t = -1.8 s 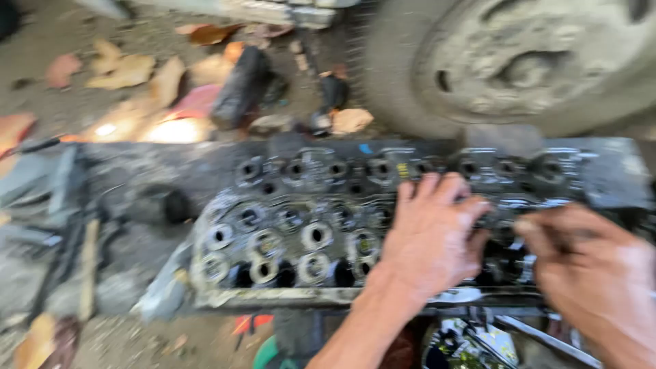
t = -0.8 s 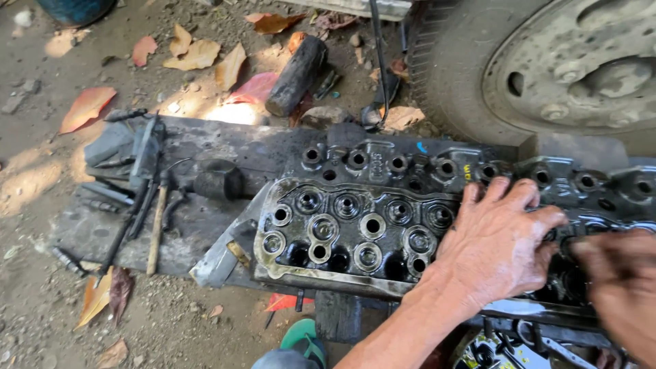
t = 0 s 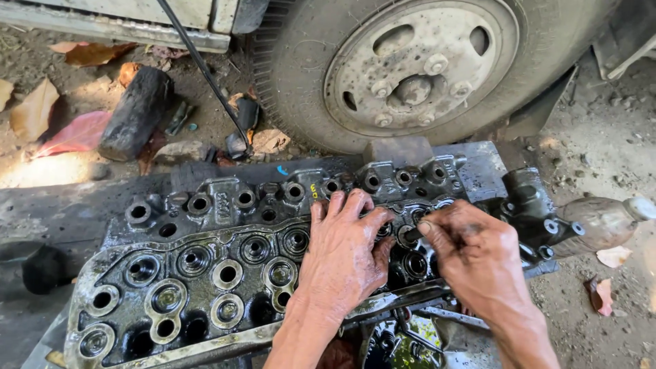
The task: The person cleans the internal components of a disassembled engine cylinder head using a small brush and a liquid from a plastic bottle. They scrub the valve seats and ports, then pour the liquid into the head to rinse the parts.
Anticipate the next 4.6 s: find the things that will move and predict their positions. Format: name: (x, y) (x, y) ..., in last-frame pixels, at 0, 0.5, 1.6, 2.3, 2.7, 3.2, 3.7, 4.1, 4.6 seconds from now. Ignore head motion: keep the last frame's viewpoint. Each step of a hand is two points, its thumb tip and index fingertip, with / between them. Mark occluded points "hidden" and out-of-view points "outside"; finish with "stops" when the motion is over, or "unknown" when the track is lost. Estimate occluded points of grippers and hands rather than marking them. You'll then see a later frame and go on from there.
right hand: (425, 230)/(427, 231) (419, 236)/(418, 248) (417, 235)/(416, 237) (418, 230)/(422, 231) (412, 238)/(413, 248) (422, 233)/(425, 241) (426, 230)/(427, 237) (417, 235)/(420, 247) (426, 231)/(425, 229)

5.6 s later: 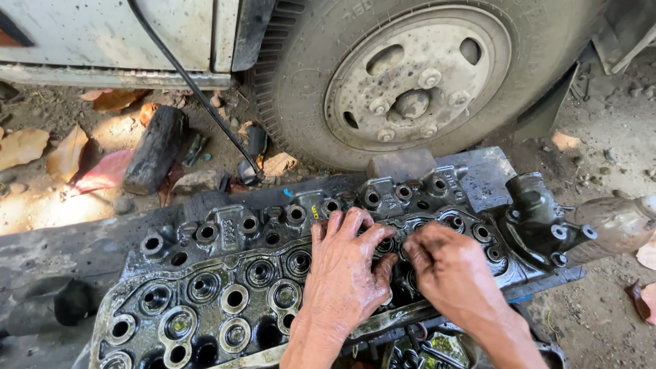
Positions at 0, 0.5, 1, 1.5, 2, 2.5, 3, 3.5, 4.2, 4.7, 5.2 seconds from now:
right hand: (413, 248)/(415, 258) (413, 251)/(417, 268) (420, 244)/(425, 253) (415, 244)/(421, 263) (413, 250)/(411, 260) (419, 240)/(425, 250) (424, 236)/(427, 246) (408, 248)/(410, 256) (422, 244)/(426, 250) (414, 247)/(416, 268) (415, 248)/(412, 257)

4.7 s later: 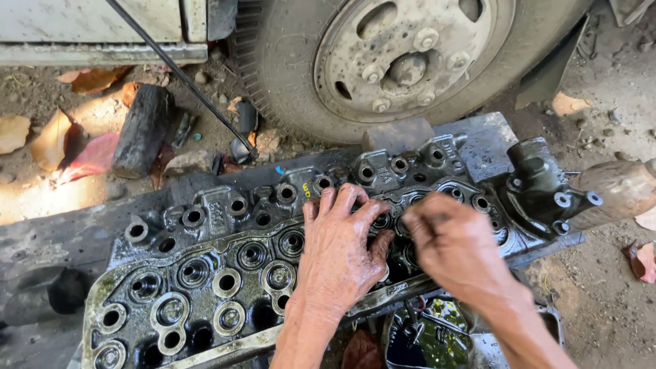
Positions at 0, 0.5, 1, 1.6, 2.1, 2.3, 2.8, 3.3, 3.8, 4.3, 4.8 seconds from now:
clear plastic bottle with white cap: (617, 191) (617, 191) (617, 191) (617, 191) (617, 191) (567, 210) outside (526, 257) (504, 261) (593, 243) (611, 199)
left hand: (384, 238)/(385, 211) (384, 237)/(386, 210) (382, 238)/(385, 212) (383, 237)/(385, 209) (389, 239)/(391, 214) (381, 236)/(386, 228) (400, 223)/(407, 219) (398, 218)/(402, 218) (414, 218)/(418, 216) (410, 215)/(415, 212) (408, 218)/(414, 217)
right hand: (414, 219)/(416, 240) (415, 220)/(412, 230) (422, 212)/(425, 215) (409, 227)/(409, 221) (595, 229)/outside (535, 242)/(567, 182) (619, 219)/outside (554, 286)/(554, 252) (522, 302)/(516, 234) (585, 295)/(585, 212) (562, 214)/(598, 188)

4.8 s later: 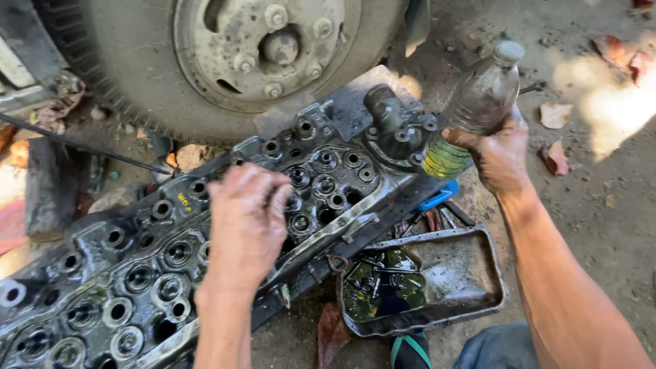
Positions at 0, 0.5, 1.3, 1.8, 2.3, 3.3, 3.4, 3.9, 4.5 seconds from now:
small dark rod-shaped brush: hidden hidden hidden hidden hidden hidden (294, 203) (305, 195) hidden
clear plastic bottle with white cap: (476, 111) (459, 113) (453, 111) (453, 111) (453, 111) hidden hidden hidden hidden
left hand: (288, 191)/(290, 189) (285, 193)/(287, 197) (248, 210)/(239, 185) (268, 218)/(256, 198) (263, 223)/(255, 215) (263, 232)/(263, 211) stops
right hand: (444, 138)/(466, 104) (447, 159)/(452, 145) (287, 195)/(305, 177) (286, 195)/(288, 195) (293, 196)/(298, 197) (297, 192)/(300, 193) (297, 190)/(305, 193) (307, 177)/(318, 182) (294, 198)/(301, 196)

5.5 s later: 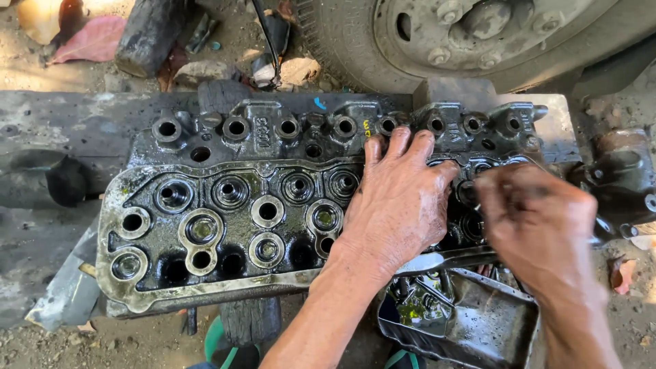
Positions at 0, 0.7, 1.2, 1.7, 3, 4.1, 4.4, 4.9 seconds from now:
right hand: (489, 182)/(489, 187) (484, 179)/(485, 184) (480, 186)/(481, 189) (503, 177)/(509, 182) (506, 178)/(510, 185) (469, 189)/(466, 191) (474, 184)/(470, 189) (498, 180)/(500, 184)

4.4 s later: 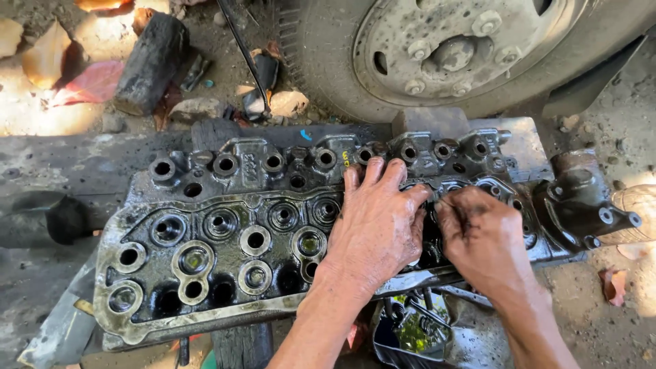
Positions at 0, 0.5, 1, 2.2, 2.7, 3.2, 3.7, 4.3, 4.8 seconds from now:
right hand: (449, 203)/(447, 208) (470, 199)/(472, 203) (454, 204)/(454, 212) (479, 198)/(488, 205) (470, 203)/(471, 206) (455, 206)/(454, 212) (468, 205)/(467, 208) (457, 201)/(458, 206) (461, 202)/(462, 205)

